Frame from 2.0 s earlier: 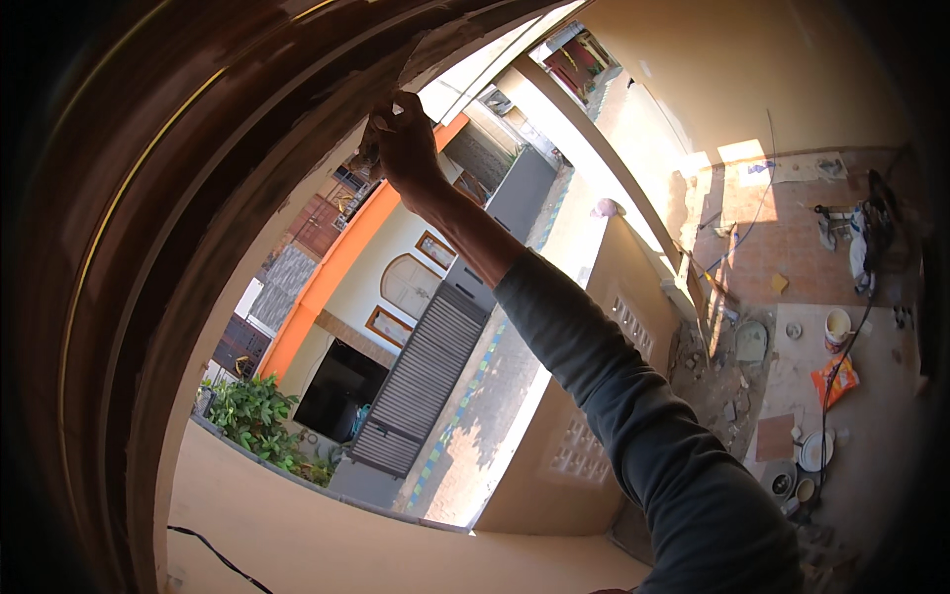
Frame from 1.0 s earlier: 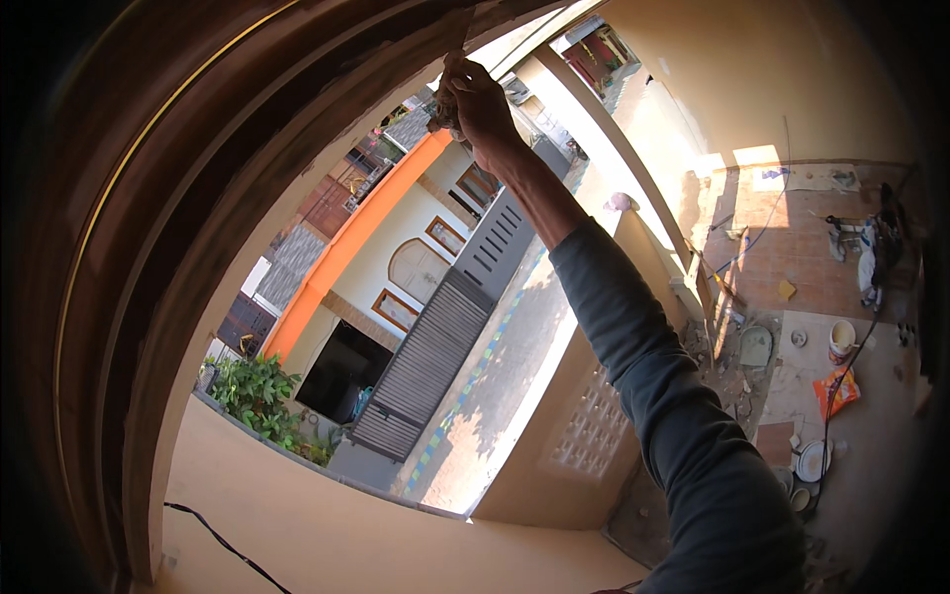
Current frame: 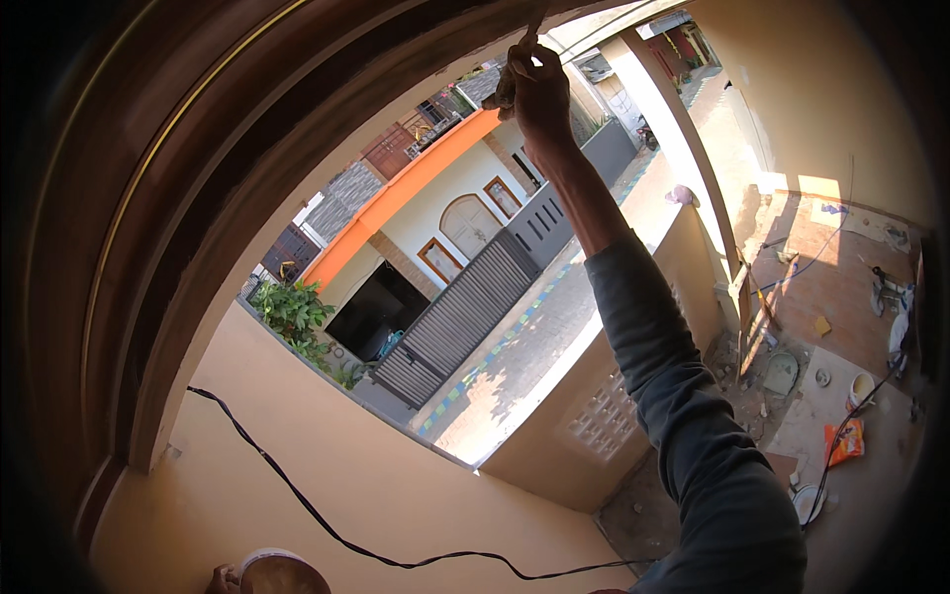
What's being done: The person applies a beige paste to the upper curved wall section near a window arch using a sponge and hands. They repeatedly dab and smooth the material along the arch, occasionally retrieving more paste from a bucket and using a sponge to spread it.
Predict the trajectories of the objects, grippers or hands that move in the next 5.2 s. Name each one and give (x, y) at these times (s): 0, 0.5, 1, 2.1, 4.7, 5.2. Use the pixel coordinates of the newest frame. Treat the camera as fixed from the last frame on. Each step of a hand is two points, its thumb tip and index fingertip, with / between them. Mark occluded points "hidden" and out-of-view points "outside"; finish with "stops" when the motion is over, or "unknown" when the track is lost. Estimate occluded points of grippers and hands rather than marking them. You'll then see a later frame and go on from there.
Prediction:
putty knife: (525, 49) (301, 182) (221, 371) (347, 265) (315, 155) (300, 144)
small white tub of beige paste: (282, 576) outside outside (295, 593) hidden hidden
right hand: (503, 53)/(507, 51) (262, 224)/(292, 188) (223, 421)/(233, 369) (386, 296)/(366, 263) (346, 146)/(320, 132) (328, 140)/(302, 126)

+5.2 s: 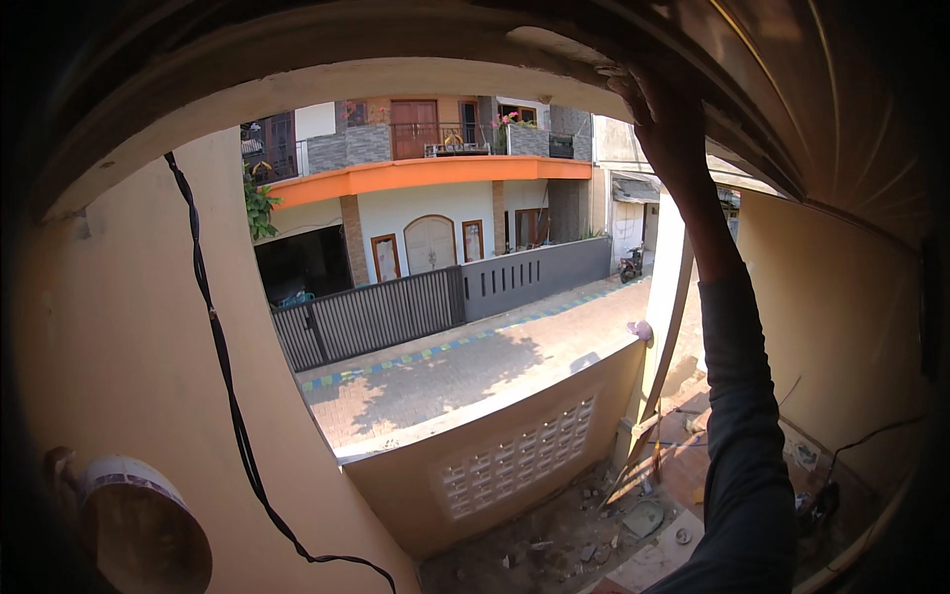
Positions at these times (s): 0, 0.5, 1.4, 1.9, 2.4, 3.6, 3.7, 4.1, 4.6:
putty knife: (591, 62) (664, 95) (691, 108) (608, 73) (458, 31) (82, 151) (106, 129) (265, 50) (545, 56)
right hand: (611, 85)/(617, 58) (674, 118)/(684, 97) (693, 124)/(699, 105) (629, 102)/(639, 79) (501, 64)/(507, 31) (119, 141)/(111, 130) (144, 123)/(134, 112) (315, 57)/(325, 40) (576, 82)/(585, 58)

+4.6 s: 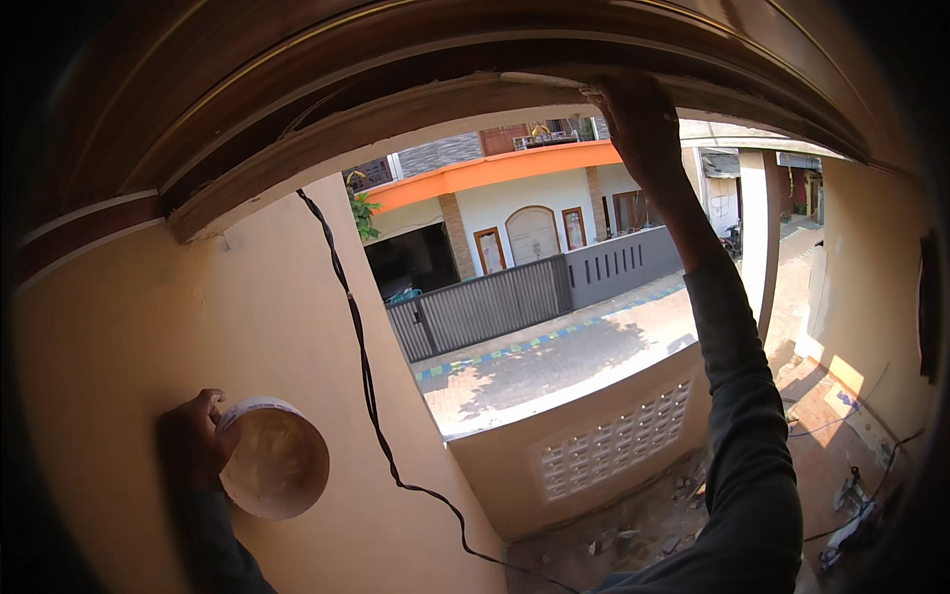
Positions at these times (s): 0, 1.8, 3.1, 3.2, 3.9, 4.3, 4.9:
putty knife: (567, 83) (774, 132) (599, 89) (589, 91) (464, 352) (683, 533) (642, 577)
small white tub of beige paste: (272, 459) hidden (272, 465) (272, 464) (266, 472) (352, 521) (368, 579)
right hand: (596, 98)/(597, 79) (765, 126)/(759, 130) (519, 122)/(546, 99) (507, 123)/(535, 99) (449, 409)/(451, 365) (687, 550)/(686, 547) (663, 590)/(660, 587)

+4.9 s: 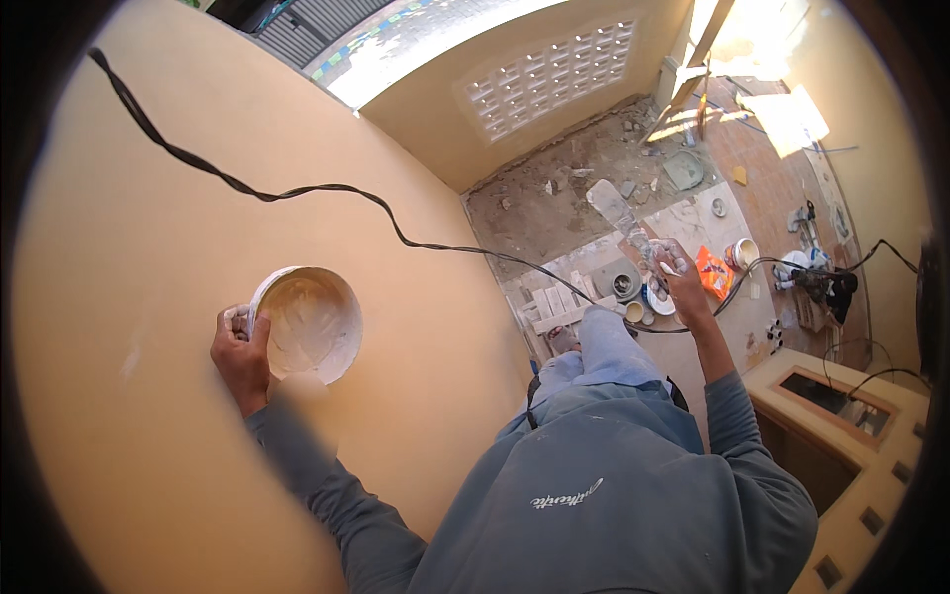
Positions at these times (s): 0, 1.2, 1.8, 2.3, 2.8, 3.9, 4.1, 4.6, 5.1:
putty knife: (631, 233) (727, 364) (685, 369) (675, 414) (617, 437) (600, 443) (600, 443) (600, 443) hidden
small white tub of beige paste: (304, 327) (300, 316) (649, 325) (676, 384) (639, 427) (614, 440) (614, 440) (614, 440) hidden
yellow sponge: hidden (607, 382) (607, 382) (607, 382) (607, 382) (603, 384) (627, 395) (688, 373) (686, 327)
left hand: (260, 311)/(249, 313) (244, 294)/(234, 302) (606, 283)/(590, 284) (660, 338)/(652, 334) (634, 397)/(636, 378) (576, 361)/(587, 361) (574, 371)/(585, 370) (669, 376)/(659, 376) (670, 311)/(660, 306)
right hand: (657, 255)/(653, 251) (720, 390)/(716, 388) (664, 381)/(664, 370) (659, 415)/(653, 413) (603, 442)/(603, 445) (591, 387)/(593, 392) (615, 399)/(612, 401) (666, 382)/(661, 379) (681, 330)/(676, 324)

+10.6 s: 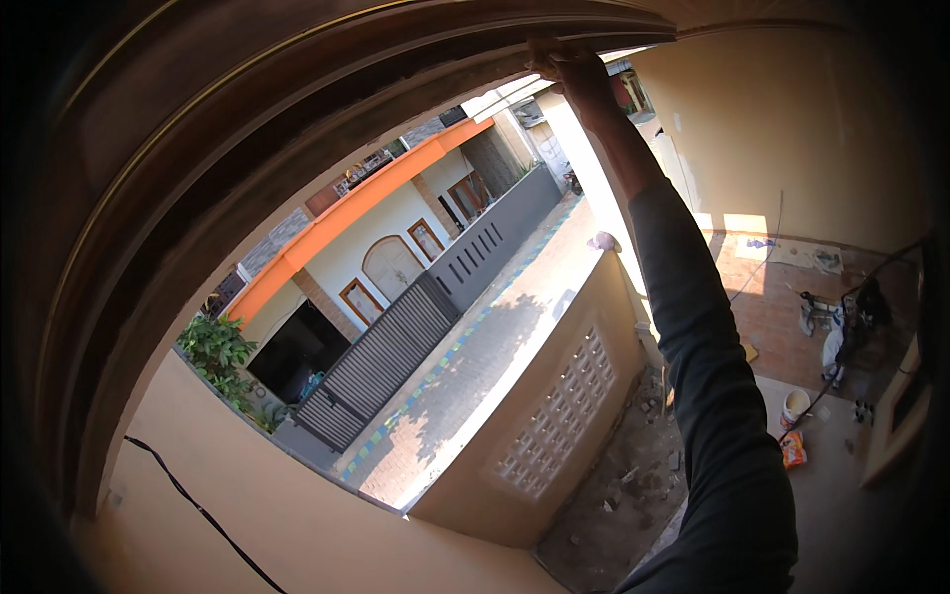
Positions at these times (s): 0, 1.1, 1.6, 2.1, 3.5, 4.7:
yellow sponge: (543, 59) (218, 203) (323, 150) (260, 183) hidden (104, 543)
right hand: (535, 56)/(543, 45) (216, 202)/(210, 206) (312, 153)/(325, 117) (252, 170)/(244, 168) (80, 459)/(67, 443) (105, 544)/(97, 533)

